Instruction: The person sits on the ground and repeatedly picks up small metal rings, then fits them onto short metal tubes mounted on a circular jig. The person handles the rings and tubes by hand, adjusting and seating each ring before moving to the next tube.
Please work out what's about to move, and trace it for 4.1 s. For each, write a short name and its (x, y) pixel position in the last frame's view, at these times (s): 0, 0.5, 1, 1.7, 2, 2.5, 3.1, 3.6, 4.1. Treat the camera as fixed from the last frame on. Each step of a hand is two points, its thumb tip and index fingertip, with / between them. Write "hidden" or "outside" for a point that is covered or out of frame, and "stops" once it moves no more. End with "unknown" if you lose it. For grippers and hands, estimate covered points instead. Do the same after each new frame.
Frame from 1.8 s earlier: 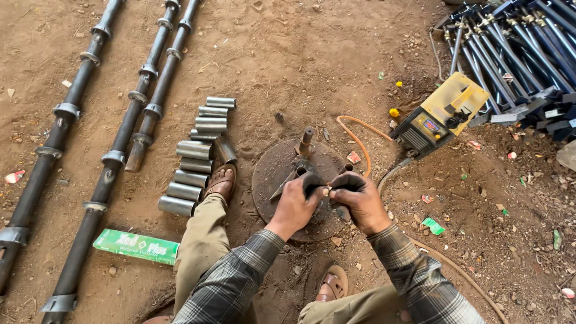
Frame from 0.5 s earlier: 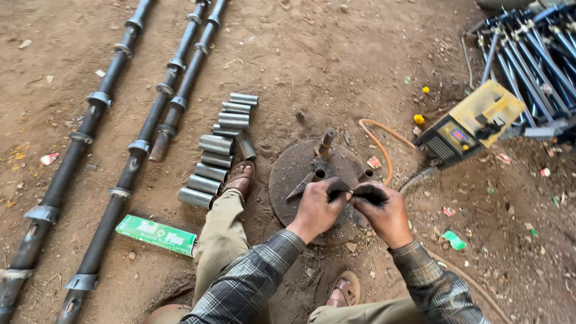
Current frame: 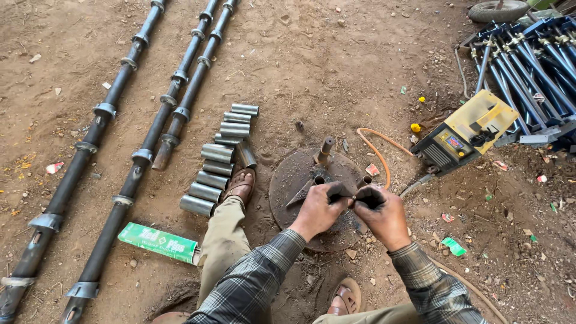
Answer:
small metal ring: (352, 200) (353, 203) (348, 192) (345, 186) (343, 191) (349, 196) (356, 189) stops
left hand: (349, 200)/(350, 197) (348, 204)/(347, 201) (345, 191)/(342, 190) (342, 188)/(343, 194) (342, 191)/(340, 192) (347, 199)/(343, 198) (353, 196)/(351, 194) (357, 198)/(351, 192) (353, 193)/(349, 191)
right hand: (355, 206)/(357, 198) (358, 209)/(356, 204) (350, 196)/(349, 194) (344, 201)/(344, 182) (344, 204)/(343, 187) (353, 200)/(351, 195) (365, 189)/(362, 187) (368, 187)/(365, 189) (371, 187)/(368, 188)

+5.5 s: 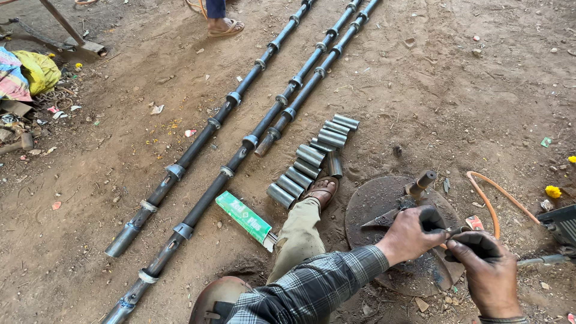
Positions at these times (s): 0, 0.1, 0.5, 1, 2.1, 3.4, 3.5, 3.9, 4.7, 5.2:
small metal ring: (450, 234) (449, 234) (452, 240) (446, 246) (442, 247) (430, 238) (430, 238) (423, 242) (422, 239) (426, 254)
left hand: (444, 235)/(441, 232) (443, 237)/(441, 233) (447, 245)/(446, 237) (438, 251)/(444, 240) (435, 250)/(437, 240) (428, 240)/(424, 235) (428, 239)/(425, 235) (426, 243)/(424, 237) (419, 241)/(420, 250) (428, 253)/(423, 249)
right hand: (455, 245)/(454, 238) (455, 246)/(453, 239) (459, 248)/(458, 241) (451, 251)/(450, 247) (445, 249)/(442, 243) (429, 243)/(439, 237) (430, 242)/(440, 236) (425, 240)/(423, 241) (430, 258)/(433, 241) (428, 256)/(434, 250)

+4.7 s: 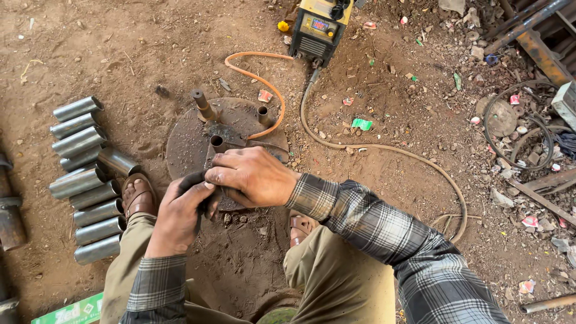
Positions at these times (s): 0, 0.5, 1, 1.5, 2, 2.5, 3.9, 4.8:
small metal ring: (208, 181) (225, 186) (216, 177) (223, 183) (230, 181) (234, 172) (227, 175) (250, 155)
left hand: (210, 182)/(220, 188) (222, 187)/(218, 186) (212, 177)/(223, 184) (221, 186)/(217, 183) (230, 193)/(224, 186) (233, 184)/(228, 174) (225, 182)/(223, 176) (247, 166)/(244, 162)
right hand: (228, 189)/(211, 178) (230, 184)/(229, 175) (225, 183)/(218, 171) (227, 184)/(228, 173) (233, 183)/(242, 179) (237, 171)/(243, 172) (230, 175)/(228, 162) (257, 151)/(256, 149)

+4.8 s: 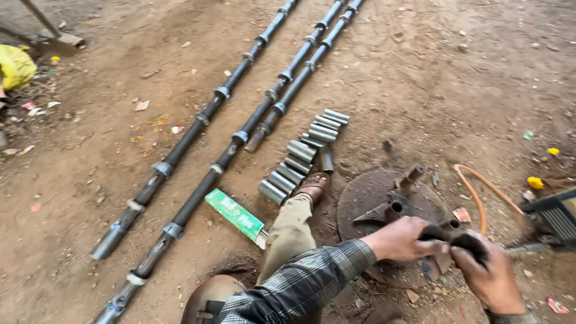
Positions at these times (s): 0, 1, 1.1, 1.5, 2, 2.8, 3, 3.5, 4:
left hand: (446, 251)/(438, 244) (435, 249)/(448, 237) (435, 250)/(448, 242) (439, 257)/(444, 249) (433, 267)/(426, 248) unknown
right hand: (455, 248)/(453, 246) (453, 242)/(449, 240) (451, 243)/(444, 241) (448, 241)/(444, 243) (451, 249)/(453, 252) (469, 318)/(464, 316) outside outside (462, 251)/(455, 243)

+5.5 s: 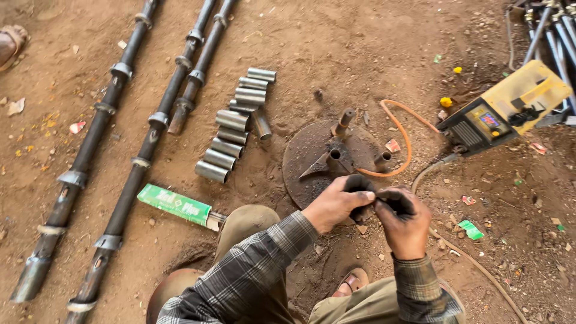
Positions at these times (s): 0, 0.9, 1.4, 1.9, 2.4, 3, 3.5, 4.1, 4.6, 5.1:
small metal ring: (375, 196) (364, 205) (366, 204) (362, 205) (362, 201) (364, 204) (360, 206) (361, 211) (361, 210) (365, 215)
left hand: (372, 196)/(374, 198) (363, 205)/(362, 210) (363, 202)/(360, 202) (360, 203)/(357, 201) (360, 198)/(358, 196) (360, 202)/(361, 204) (357, 203)/(359, 206) (357, 210)/(360, 214) (358, 209)/(362, 210) (359, 217)/(358, 215)
right hand: (378, 202)/(381, 194) (366, 209)/(367, 203) (371, 204)/(370, 201) (366, 208)/(367, 203) (362, 208)/(367, 198) (361, 209)/(365, 198) (360, 214)/(363, 199) (359, 218)/(364, 203) (361, 218)/(366, 203) (375, 215)/(372, 207)

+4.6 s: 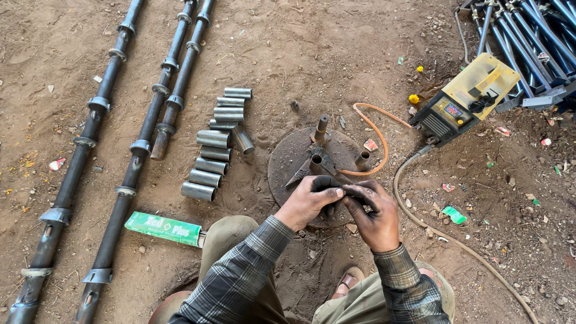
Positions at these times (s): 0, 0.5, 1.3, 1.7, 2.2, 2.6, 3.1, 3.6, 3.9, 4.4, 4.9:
left hand: (341, 193)/(345, 194) (342, 200)/(342, 199) (341, 199)/(339, 194) (339, 197)/(337, 190) (343, 213)/(342, 202) (343, 229)/(340, 219) (340, 229)/(338, 224) (332, 227)/(326, 225) (334, 234)/(336, 234) (371, 239)/(372, 245) (335, 276)/(335, 274)
right hand: (345, 201)/(346, 185) (358, 197)/(354, 190) (355, 189)/(354, 186) (357, 193)/(355, 187) (357, 187)/(358, 188) (350, 198)/(355, 194) (336, 199)/(340, 192) (340, 194)/(342, 188) (342, 196)/(344, 185) (369, 181)/(365, 180) (314, 236)/(307, 229)

